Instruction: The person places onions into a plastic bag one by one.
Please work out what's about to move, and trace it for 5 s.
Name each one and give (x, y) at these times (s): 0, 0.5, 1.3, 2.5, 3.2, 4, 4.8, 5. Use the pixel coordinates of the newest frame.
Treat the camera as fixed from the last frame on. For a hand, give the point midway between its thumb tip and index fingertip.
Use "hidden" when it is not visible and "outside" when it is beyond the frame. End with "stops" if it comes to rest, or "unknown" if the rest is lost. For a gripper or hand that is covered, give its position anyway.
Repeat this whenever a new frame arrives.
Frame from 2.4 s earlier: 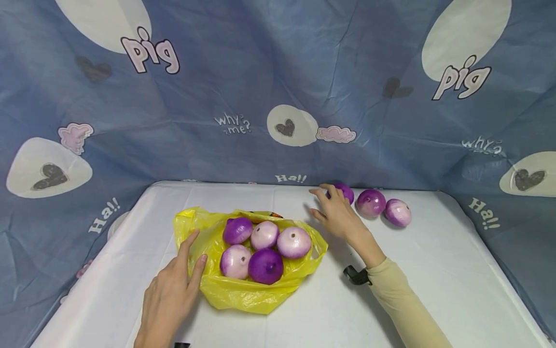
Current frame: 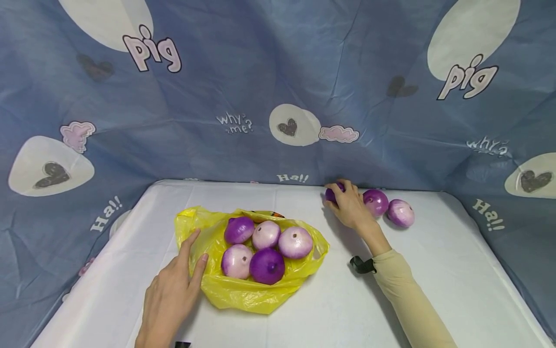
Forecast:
dark purple onion: (337, 194) (328, 194) (296, 202) (258, 226) (251, 236) (254, 237) stops
right hand: (320, 193) (312, 194) (278, 206) (239, 234) (234, 243) (241, 240) (284, 221) (294, 216)

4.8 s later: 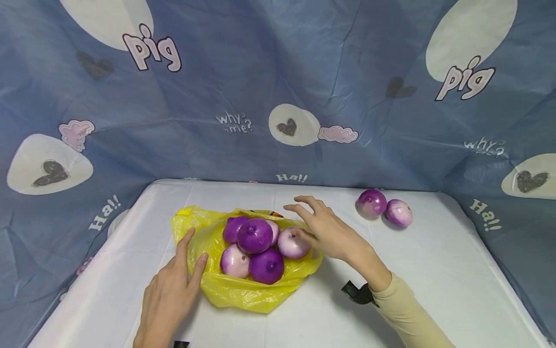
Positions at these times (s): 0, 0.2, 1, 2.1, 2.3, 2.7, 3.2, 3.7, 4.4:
magenta and white onion: (371, 203) (371, 203) (371, 203) (371, 202) (370, 201) (369, 201) (368, 201) (359, 201) (320, 200)
right hand: (283, 220) (293, 215) (324, 206) (349, 203) (353, 204) (352, 204) (351, 205) (342, 204) (302, 205)

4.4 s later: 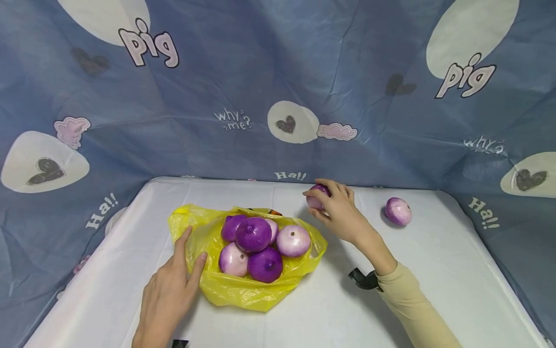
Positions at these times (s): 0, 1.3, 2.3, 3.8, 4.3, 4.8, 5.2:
magenta and white onion: (319, 198) (242, 221) (213, 232) (208, 245) stops
right hand: (301, 204) (225, 236) (194, 244) (198, 245) (219, 239) (236, 233) (253, 226)

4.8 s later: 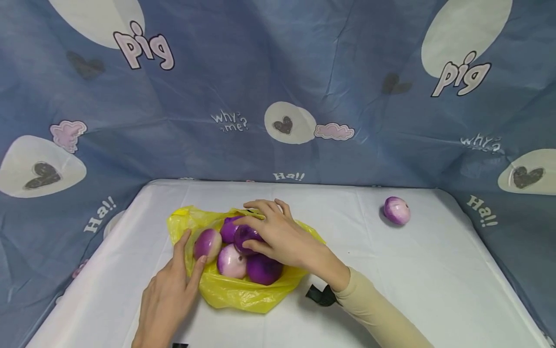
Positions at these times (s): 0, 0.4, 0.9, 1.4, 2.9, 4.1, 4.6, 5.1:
purple and white onion: (397, 210) (397, 210) (397, 210) (397, 210) hidden (392, 206) (390, 206) (379, 206)
right hand: (234, 235) (251, 227) (277, 221) (298, 216) (361, 203) (371, 207) (368, 208) (357, 207)

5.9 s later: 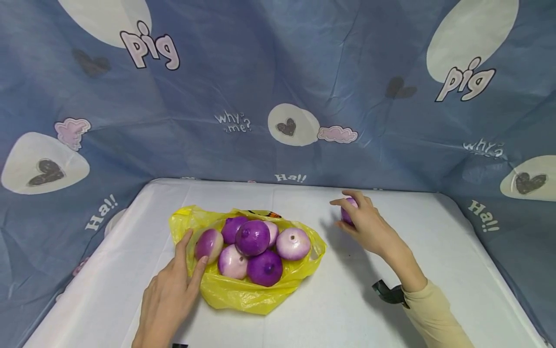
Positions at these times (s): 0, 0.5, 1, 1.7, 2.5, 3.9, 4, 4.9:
purple and white onion: (351, 211) (328, 214) (313, 220) (285, 231) (237, 239) (216, 246) stops
right hand: (329, 213) (306, 219) (289, 227) (259, 239) (217, 255) (196, 259) (197, 258) (200, 247)

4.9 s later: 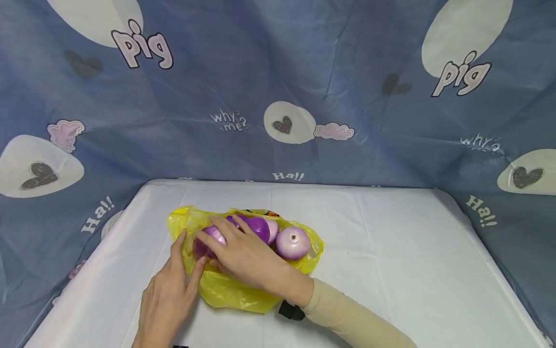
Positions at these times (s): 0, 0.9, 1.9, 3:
right hand: (197, 248) (201, 238) (207, 240) (223, 233)

